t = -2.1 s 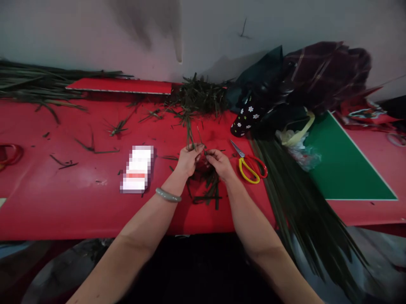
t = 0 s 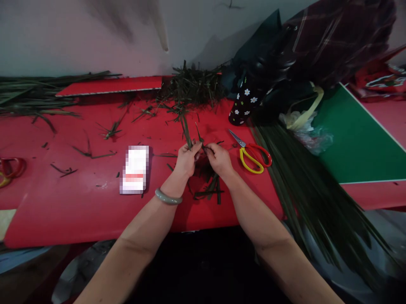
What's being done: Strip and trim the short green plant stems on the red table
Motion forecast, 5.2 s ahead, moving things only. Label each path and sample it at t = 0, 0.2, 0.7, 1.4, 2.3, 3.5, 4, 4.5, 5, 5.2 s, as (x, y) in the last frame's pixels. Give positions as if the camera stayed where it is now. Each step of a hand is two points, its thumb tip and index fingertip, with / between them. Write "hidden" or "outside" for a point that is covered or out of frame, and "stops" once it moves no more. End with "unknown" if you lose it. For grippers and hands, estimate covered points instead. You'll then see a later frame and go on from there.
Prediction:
long forked green leaf stem: (189, 137) (185, 136) (188, 137) (180, 135) (171, 133) (185, 134) (181, 134) (180, 134) (191, 134) (193, 134)
left hand: (203, 143)/(197, 149) (199, 140)/(195, 146) (200, 140)/(196, 144) (193, 137)/(189, 146) (186, 136)/(183, 145) (198, 141)/(194, 147) (195, 140)/(192, 145) (194, 138)/(190, 144) (204, 145)/(201, 147) (203, 144)/(201, 147)
right hand: (206, 149)/(202, 149) (205, 150)/(201, 149) (204, 151)/(200, 152) (202, 153)/(198, 153) (202, 153)/(199, 152) (202, 155)/(199, 154) (199, 156)/(196, 157) (202, 154)/(200, 155) (207, 147)/(207, 152) (207, 146)/(207, 151)

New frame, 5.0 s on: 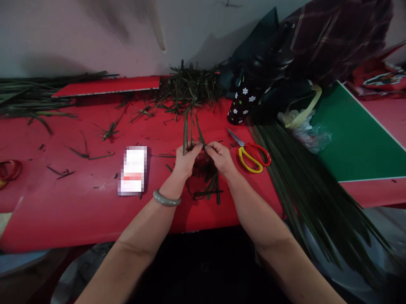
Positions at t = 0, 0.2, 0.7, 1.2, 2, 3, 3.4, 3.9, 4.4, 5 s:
scissors with red and yellow handles: (249, 152) (249, 152) (249, 152) (249, 152) (249, 152) (249, 152) (244, 147) (253, 159) (218, 189) (213, 184)
long forked green leaf stem: (189, 134) (191, 134) (182, 132) (181, 129) (180, 128) (187, 134) (184, 135) (183, 134) (181, 135) (178, 134)
left hand: (202, 145)/(200, 147) (201, 144)/(199, 147) (194, 140)/(194, 141) (189, 143)/(188, 136) (187, 136)/(188, 139) (186, 136)/(185, 138) (179, 134)/(177, 137) stops
right hand: (205, 147)/(205, 152) (206, 146)/(206, 151) (222, 137)/(221, 141) (218, 139)/(217, 142) (203, 152)/(202, 151) (208, 152)/(207, 154) (237, 147)/(236, 142) (249, 167)/(255, 154) (212, 193)/(214, 177) (208, 182)/(209, 178)

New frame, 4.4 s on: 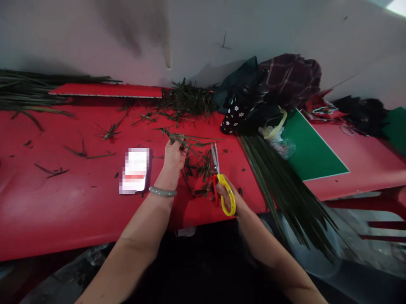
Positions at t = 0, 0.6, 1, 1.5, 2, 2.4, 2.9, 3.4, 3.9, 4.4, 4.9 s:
scissors with red and yellow handles: (219, 182) (216, 178) (217, 178) (219, 178) (224, 188) (228, 175) stops
long forked green leaf stem: (185, 139) (182, 138) (183, 138) (189, 142) (203, 151) (199, 148) (208, 154) (213, 135) (186, 107) hidden hidden
left hand: (184, 137)/(180, 138) (185, 137)/(181, 138) (185, 138)/(181, 139) (194, 143)/(191, 143) (208, 150)/(205, 151) (203, 148)/(200, 149) (212, 153)/(209, 153) (197, 145)/(198, 146) (193, 144)/(194, 146) (191, 143)/(191, 145) (208, 152)/(208, 152)
right hand: (215, 185)/(214, 175) (213, 175)/(210, 175) (214, 175)/(211, 175) (219, 171)/(211, 175) (226, 176)/(215, 182) (227, 181)/(232, 168) (215, 168)/(214, 171) (217, 152)/(217, 154) (205, 134)/(202, 130) (208, 143)/(206, 143) (214, 155)/(210, 153)

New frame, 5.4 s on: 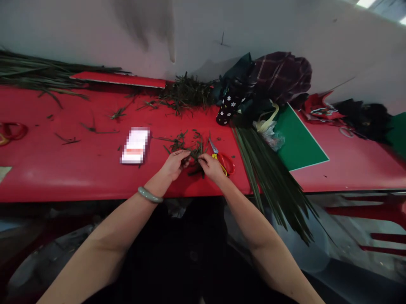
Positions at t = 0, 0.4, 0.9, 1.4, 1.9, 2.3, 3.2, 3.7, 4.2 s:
scissors with red and yellow handles: (220, 158) (220, 158) (222, 154) (220, 147) stops
short knotted green leaf stem: (194, 156) (194, 163) (180, 143) (191, 133) (190, 136) (184, 144) (196, 133) (188, 130) (196, 132)
left hand: (191, 153)/(189, 156) (194, 162)/(191, 165) (182, 147)/(180, 150) (191, 130)/(189, 132) (170, 118)/(171, 119) (171, 119)/(172, 119) (194, 137)/(195, 132) (188, 130)/(187, 130) (194, 137)/(194, 134)
right hand: (200, 161)/(196, 161) (199, 168)/(196, 168) (222, 161)/(219, 157) (193, 141)/(191, 141) (193, 140)/(192, 139) (185, 146)/(184, 146) (201, 129)/(199, 131) (199, 129)/(197, 132) (197, 132)/(195, 131)

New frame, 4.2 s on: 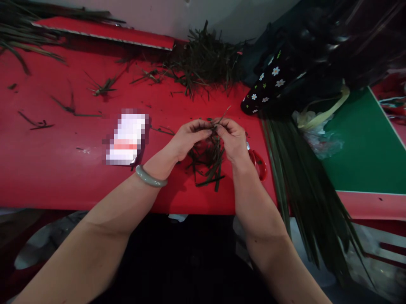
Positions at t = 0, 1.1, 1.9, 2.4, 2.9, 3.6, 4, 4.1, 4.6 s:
short knotted green leaf stem: (214, 126) (215, 127) (213, 127) (215, 129) (210, 131) stops
right hand: (215, 126)/(213, 125) (219, 121)/(219, 123) (221, 123)/(219, 125) (223, 121)/(222, 118) (205, 136)/(205, 137) (213, 129)/(215, 131) (209, 133)/(210, 130) (209, 132)/(208, 129) (213, 132)/(209, 129)

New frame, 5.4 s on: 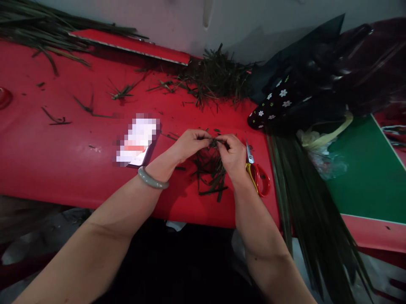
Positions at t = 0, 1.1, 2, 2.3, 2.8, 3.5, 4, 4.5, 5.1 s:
short knotted green leaf stem: (214, 142) (223, 135) (221, 139) (221, 139) (219, 141) (213, 140) (207, 153) (206, 187) (211, 202)
left hand: (212, 143)/(214, 143) (203, 141)/(206, 141) (219, 144)/(219, 143) (217, 146)/(220, 142) (216, 145)/(217, 146) (212, 144)/(211, 146) (203, 160)/(207, 147) (201, 191)/(206, 189) (204, 207)/(204, 207)
right hand: (218, 142)/(214, 140) (237, 131)/(236, 133) (224, 136)/(223, 136) (226, 135)/(225, 135) (226, 134)/(226, 134) (219, 140)/(218, 133) (211, 156)/(207, 153) (211, 191)/(208, 187) (219, 200)/(219, 199)

